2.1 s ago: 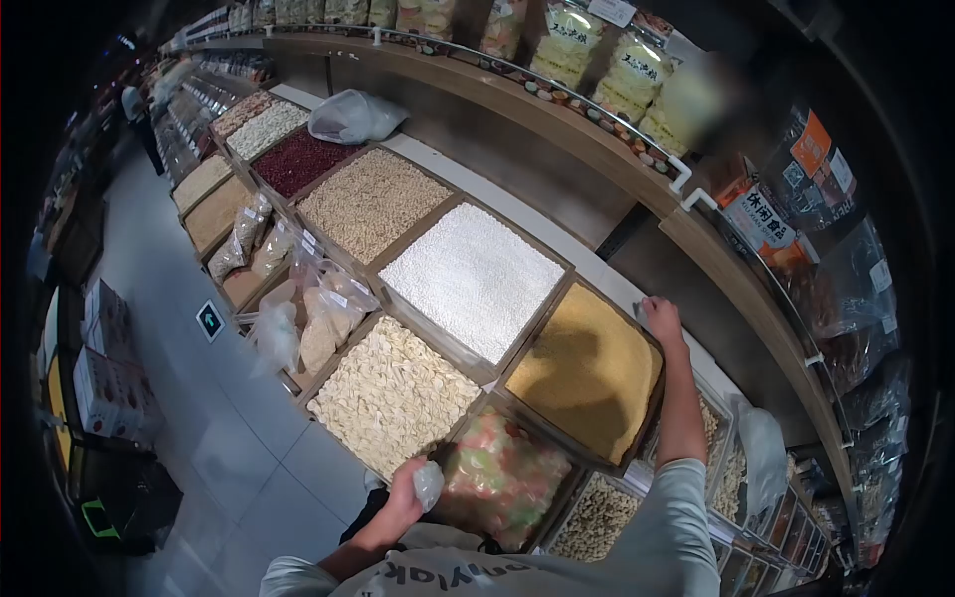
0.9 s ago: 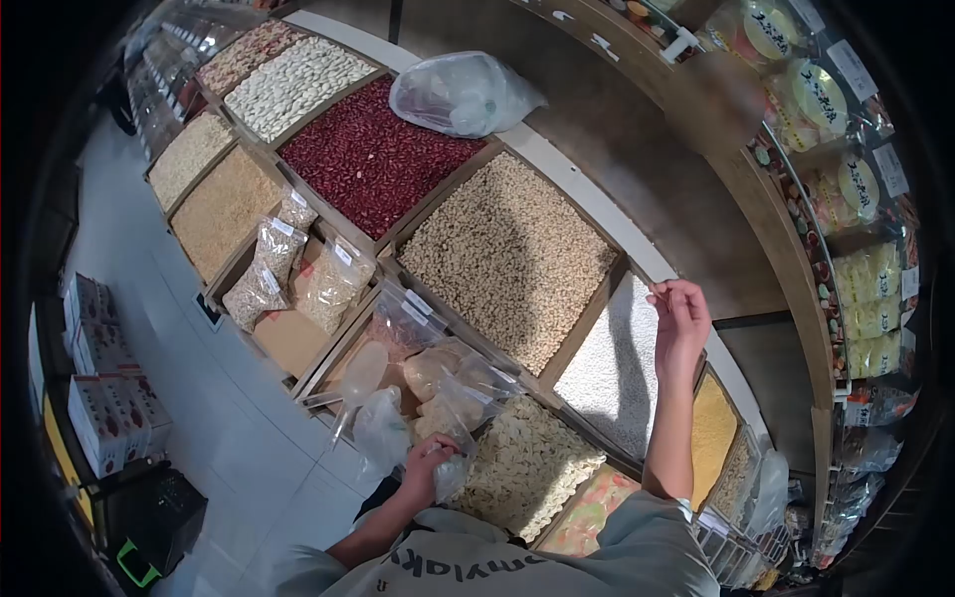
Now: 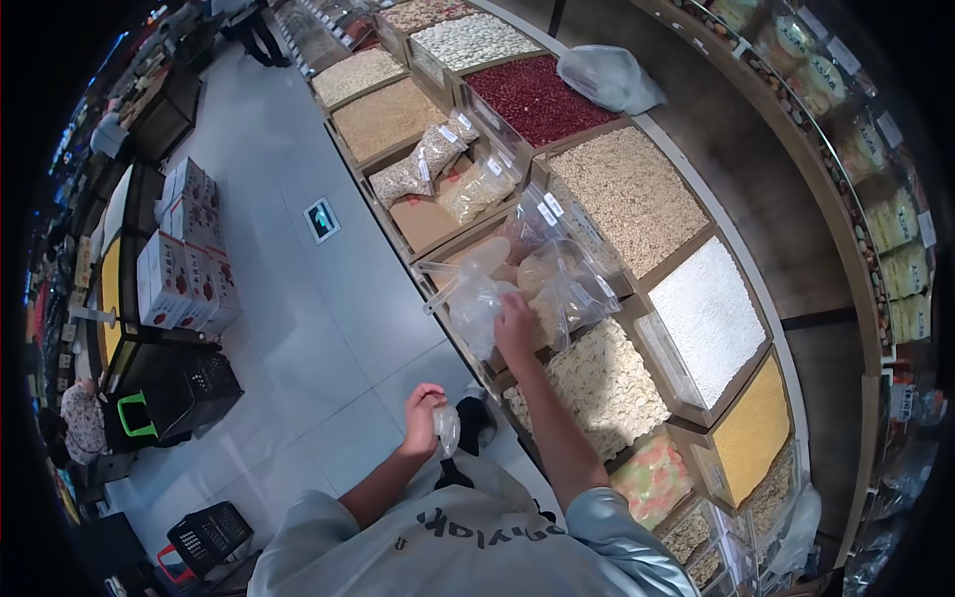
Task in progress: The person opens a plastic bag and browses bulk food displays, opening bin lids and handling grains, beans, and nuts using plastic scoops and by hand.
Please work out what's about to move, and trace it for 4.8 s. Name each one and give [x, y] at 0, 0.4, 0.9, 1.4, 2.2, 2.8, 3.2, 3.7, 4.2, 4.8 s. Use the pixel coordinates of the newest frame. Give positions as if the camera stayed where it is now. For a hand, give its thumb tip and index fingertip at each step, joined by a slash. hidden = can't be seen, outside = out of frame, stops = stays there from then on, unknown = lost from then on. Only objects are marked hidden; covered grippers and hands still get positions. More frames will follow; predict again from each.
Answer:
thin clear plastic bag: [477, 310] [437, 404] [294, 326] [241, 296] [359, 169] [390, 152] [412, 251] [446, 266] [446, 253] [420, 186]
left hand: [439, 398]/[441, 393] [448, 410]/[450, 397] [293, 319]/[301, 309] [258, 283]/[270, 273] [363, 170]/[382, 166] [395, 127]/[412, 132] [425, 232]/[437, 228] [456, 251]/[463, 239] [455, 236]/[466, 225] [427, 174]/[441, 171]
right hand: [505, 313]/[500, 299] [432, 423]/[439, 402] [286, 362]/[288, 341] [206, 318]/[195, 283] [358, 156]/[366, 153] [385, 127]/[401, 108] [666, 120]/[672, 125] [664, 129]/[670, 136] [664, 125]/[669, 134] [679, 141]/[683, 149]

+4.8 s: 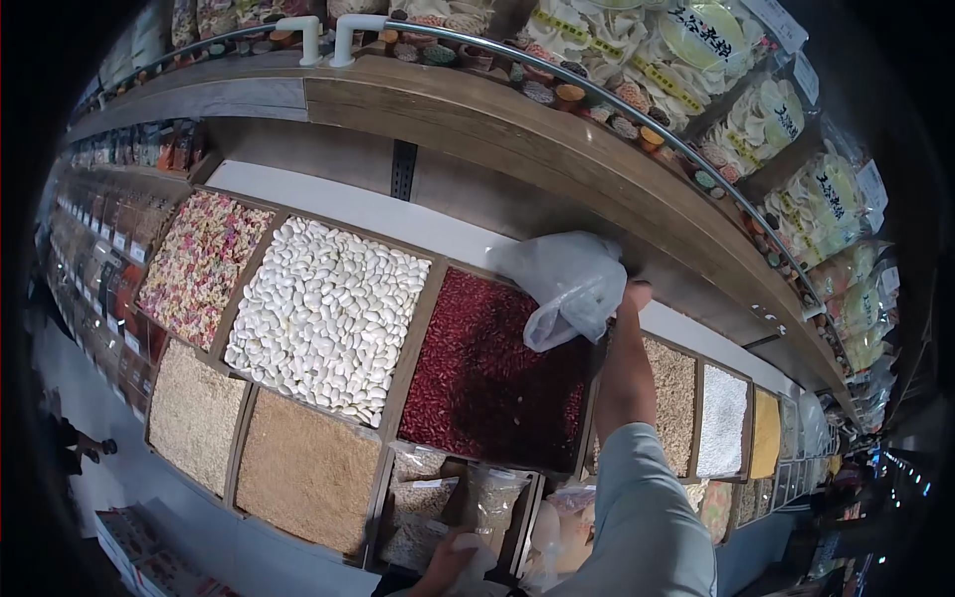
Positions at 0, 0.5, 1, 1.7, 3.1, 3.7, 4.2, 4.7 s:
thin clear plastic bag: [473, 558] [463, 513] [603, 508] [666, 557] hidden hidden hidden hidden
translucent plastic bag with scraps: [567, 284] [567, 284] [567, 284] [587, 336] outside outside outside outside
left hand: [473, 551]/[472, 530] [466, 505]/[472, 465] [603, 464]/[594, 398] [708, 406]/[731, 394] outside outside outside [756, 594]/[756, 595]
right hand: [630, 278]/[634, 282] [594, 406]/[611, 384] [599, 504]/[612, 483] [674, 555]/[684, 523] outside outside outside outside

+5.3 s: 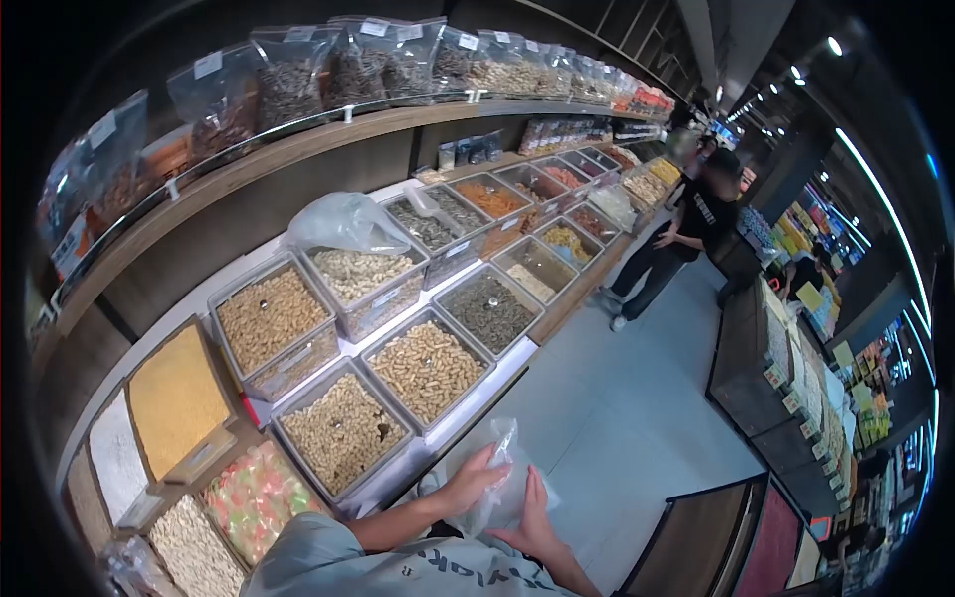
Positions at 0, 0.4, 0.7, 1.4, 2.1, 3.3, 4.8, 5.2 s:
translucent plastic bag with scraps: [492, 481] [458, 386] [470, 383] [527, 335] [512, 329] hidden hidden hidden
translucent plastic bag with green contents: [346, 225] [346, 225] [346, 225] [350, 221] [426, 339] outside outside hidden
left hand: [507, 471]/[516, 455] [504, 397]/[511, 392] [491, 381]/[507, 380] [357, 214]/[350, 215] [482, 322]/[474, 313] outside unknown
right hand: [491, 525]/[532, 473] [475, 430]/[497, 385] [475, 401]/[480, 388] [529, 326]/[527, 320] [491, 316]/[472, 333] outside unknown

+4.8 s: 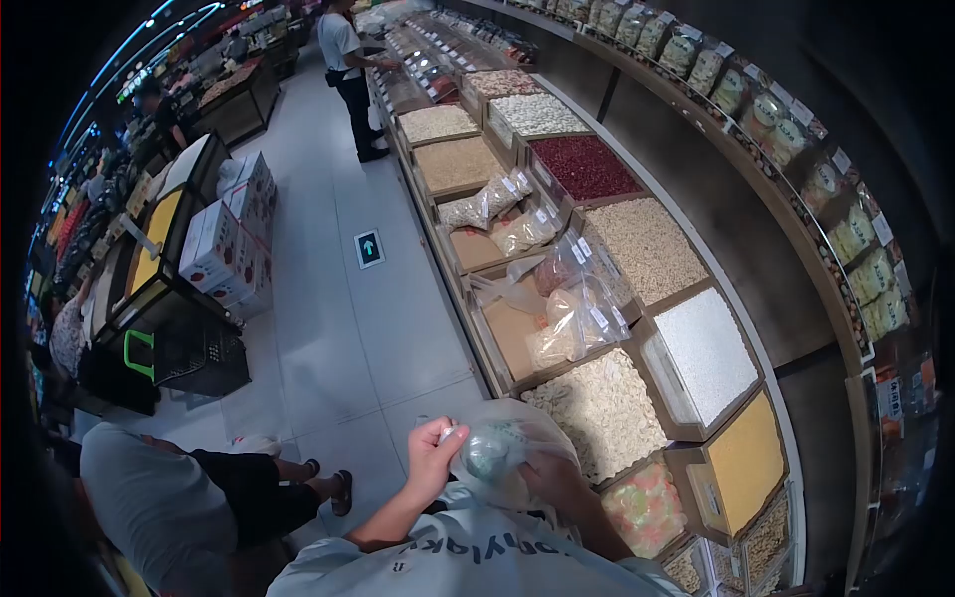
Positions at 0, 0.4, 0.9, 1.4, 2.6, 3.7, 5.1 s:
translucent plastic bag with green contents: [504, 448] [377, 311] [328, 248] [367, 140] [418, 69] [544, 75] [543, 69]
left hand: [465, 428]/[447, 451] [358, 308]/[354, 328] [303, 211]/[302, 229] [356, 154]/[356, 146] [382, 71]/[389, 75] [423, 79]/[425, 80] [411, 48]/[416, 45]
right hand: [520, 467]/[522, 457] [408, 332]/[414, 320] [362, 241]/[364, 242] [355, 148]/[352, 146] [420, 65]/[422, 63] [535, 77]/[543, 73] [413, 53]/[419, 50]

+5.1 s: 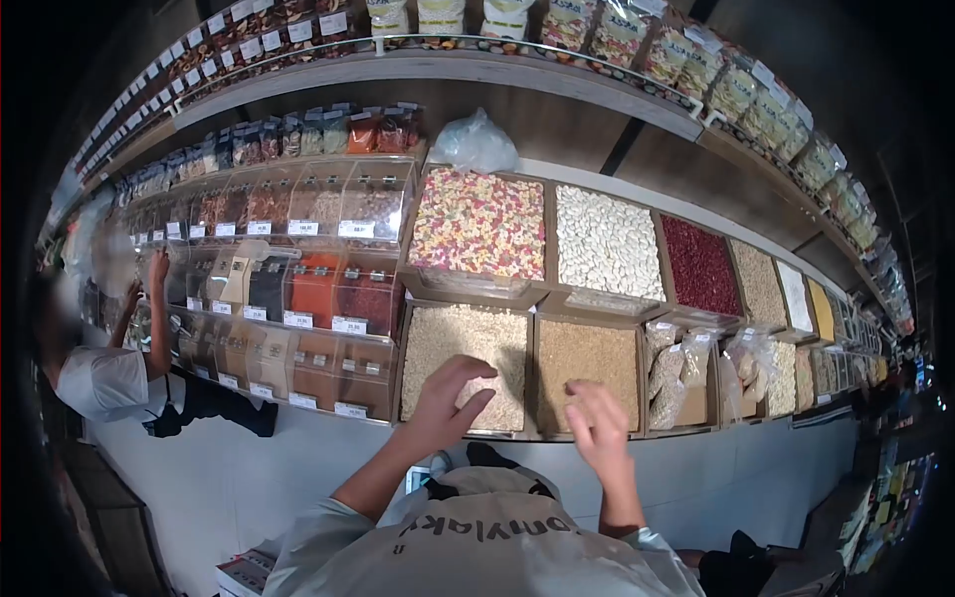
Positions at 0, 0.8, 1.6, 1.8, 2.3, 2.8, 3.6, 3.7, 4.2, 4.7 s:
labeled clear packet of grain: [667, 404] [667, 404] [667, 404] [667, 404] [674, 406] [663, 407] [689, 411] [689, 410] [681, 405] [680, 392]

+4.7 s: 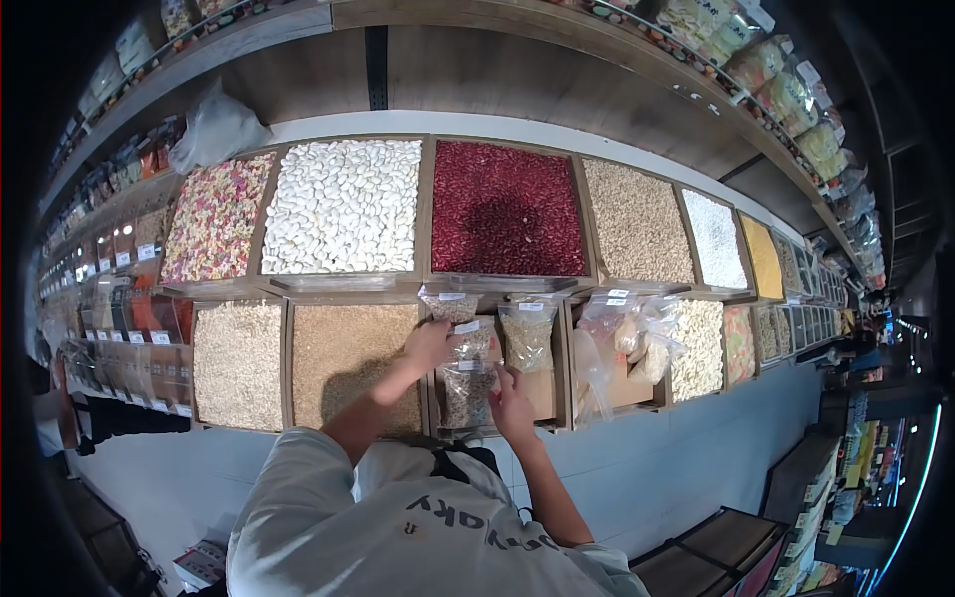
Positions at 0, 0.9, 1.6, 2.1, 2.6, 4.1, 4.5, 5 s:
clear plastic scoop: [588, 358] [588, 358] [588, 358] [614, 373] [444, 310] [427, 228] stops
clear plastic scoop: [588, 398] [588, 398] [588, 398] [588, 398] [588, 398] [608, 375] [630, 391] [707, 442]
left hand: [456, 333]/[444, 330] [471, 367]/[470, 342] [468, 369]/[468, 360] [590, 425]/[587, 416] [476, 378]/[459, 361] [377, 343]/[361, 322] [557, 393]/[555, 383] [642, 420]/[641, 401]
right hand: [490, 392]/[500, 367] [475, 370]/[476, 360] [596, 404]/[610, 393] [618, 418]/[618, 415] [555, 458]/[552, 438] [597, 405]/[598, 407] [641, 433]/[627, 435] [699, 472]/[697, 470]

